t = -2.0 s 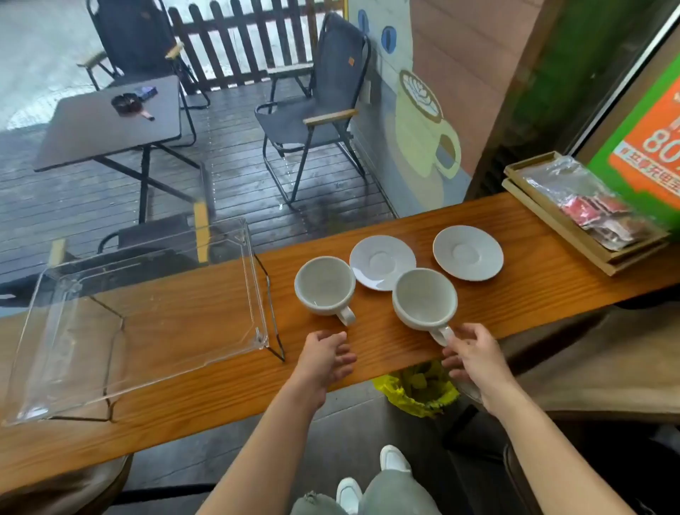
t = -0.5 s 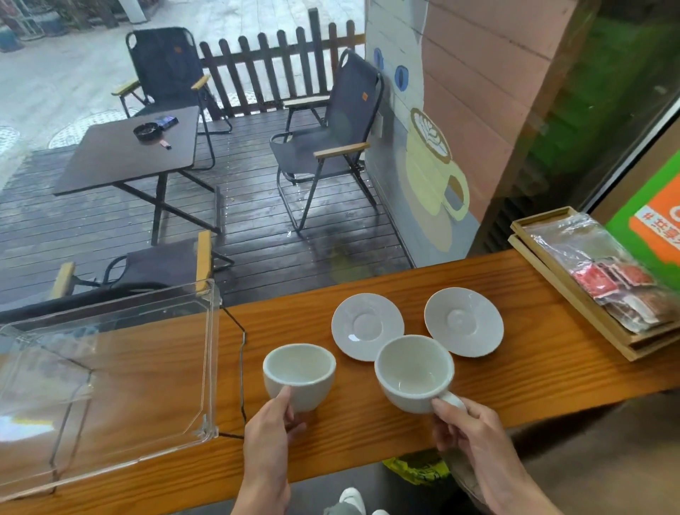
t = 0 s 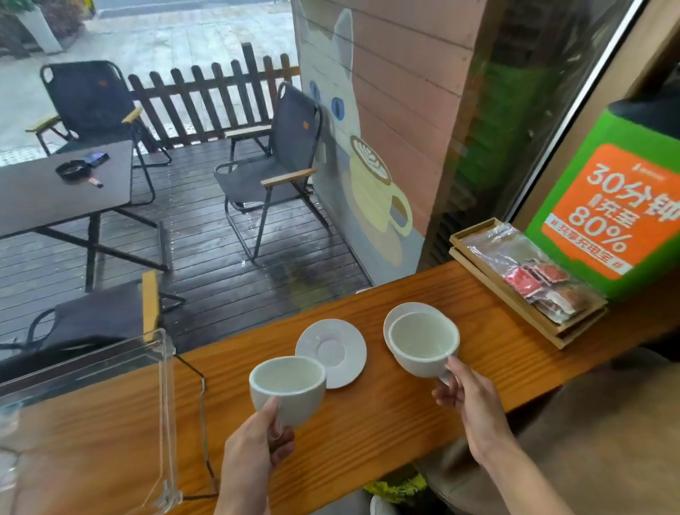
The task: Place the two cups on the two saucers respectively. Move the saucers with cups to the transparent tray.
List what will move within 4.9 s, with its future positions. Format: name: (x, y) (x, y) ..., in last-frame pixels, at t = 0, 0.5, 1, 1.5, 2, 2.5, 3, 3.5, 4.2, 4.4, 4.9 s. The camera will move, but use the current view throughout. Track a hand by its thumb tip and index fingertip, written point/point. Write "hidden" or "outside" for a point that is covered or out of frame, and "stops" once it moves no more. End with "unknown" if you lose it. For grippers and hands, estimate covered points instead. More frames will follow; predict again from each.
white cup: (288, 388) (303, 380) (314, 373) (330, 347) (339, 336) (330, 340) (330, 341) (330, 341) (333, 352) (340, 380) (341, 372)
white cup: (423, 342) (439, 322) (424, 323) stops
white saucer: (330, 353) (330, 353) (330, 353) (330, 353) (330, 353) (330, 353) (330, 353) (330, 353) (336, 365) (343, 392) (345, 388)
left hand: (276, 389)/(282, 410) (291, 384)/(300, 403) (300, 380)/(312, 400) (328, 351)/(335, 356) (332, 360)/(349, 367) (340, 373)/(342, 374) (331, 373)/(336, 377) (306, 341)/(288, 352) (311, 352)/(304, 363) (318, 389)/(317, 394) (318, 382)/(314, 385)
right hand: (445, 356)/(433, 371) (451, 340)/(435, 347) (435, 346)/(430, 358) (443, 344)/(451, 353) (445, 348)/(449, 357) (438, 355)/(435, 362) (439, 355)/(437, 358) (377, 345)/(378, 351) (349, 341)/(356, 346) (356, 367)/(359, 371) (357, 356)/(357, 360)

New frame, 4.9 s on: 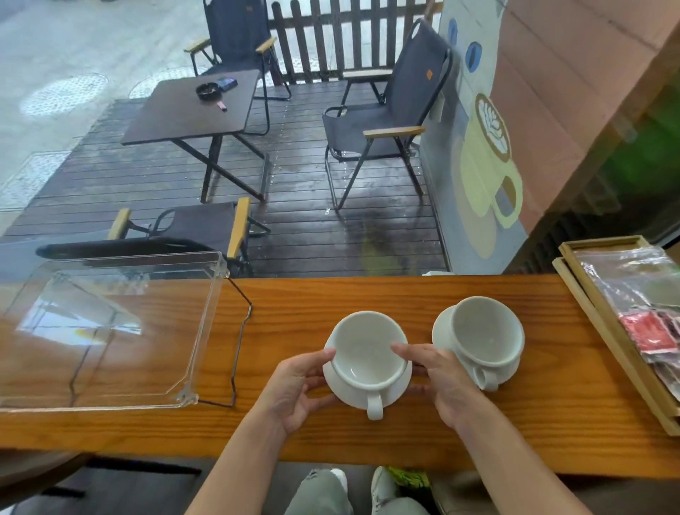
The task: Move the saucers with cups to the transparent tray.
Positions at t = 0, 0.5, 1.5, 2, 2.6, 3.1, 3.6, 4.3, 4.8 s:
white cup: (368, 351) (261, 252) (36, 282) (37, 286) (28, 292) (36, 293) stops
white saucer: (368, 368) (253, 271) (39, 301) (45, 303) (46, 309) (61, 308) stops
left hand: (340, 353)/(339, 353) (210, 258)/(232, 260) outside/(13, 286) (1, 277)/(16, 290) outside/(1, 294) outside/(9, 288) (161, 264)/(166, 235) (467, 291)/(452, 279) (463, 322)/(448, 327)
right hand: (390, 342)/(391, 346) (283, 250)/(293, 256) (44, 275)/(80, 297) (43, 279)/(73, 298) (37, 278)/(84, 307) (66, 269)/(124, 288) (240, 266)/(277, 239) (543, 322)/(557, 319) (514, 334)/(516, 342)

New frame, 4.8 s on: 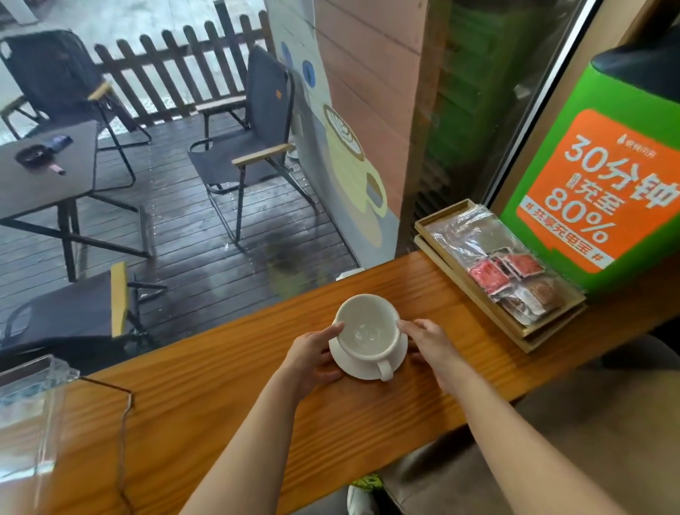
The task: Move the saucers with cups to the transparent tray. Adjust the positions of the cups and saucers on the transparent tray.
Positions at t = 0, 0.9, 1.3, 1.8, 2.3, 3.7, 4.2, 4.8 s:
white cup: (368, 328) (306, 318) (129, 306) outside outside outside outside outside
white saucer: (368, 344) (311, 336) (148, 327) outside outside outside stops
left hand: (348, 325)/(342, 333) (277, 315)/(286, 324) (71, 313)/(118, 319) outside outside outside outside outside
right hand: (393, 319)/(403, 323) (339, 306)/(335, 320) (175, 293)/(183, 307) outside outside outside/(5, 467) outside outside

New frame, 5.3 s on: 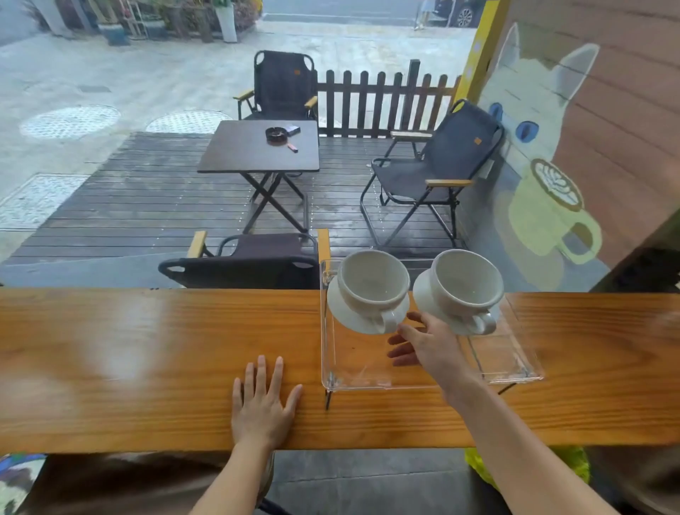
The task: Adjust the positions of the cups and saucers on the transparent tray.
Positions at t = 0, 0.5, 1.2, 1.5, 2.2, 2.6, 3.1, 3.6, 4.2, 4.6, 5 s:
right hand: (397, 322)/(400, 308) (386, 321)/(400, 300) (388, 319)/(384, 321) (386, 319)/(382, 324) (405, 320)/(399, 321) (490, 318)/(490, 309) (482, 323)/(476, 327) (477, 332)/(464, 325) (487, 333)/(475, 325) (484, 330)/(473, 324) (481, 331)/(473, 322)

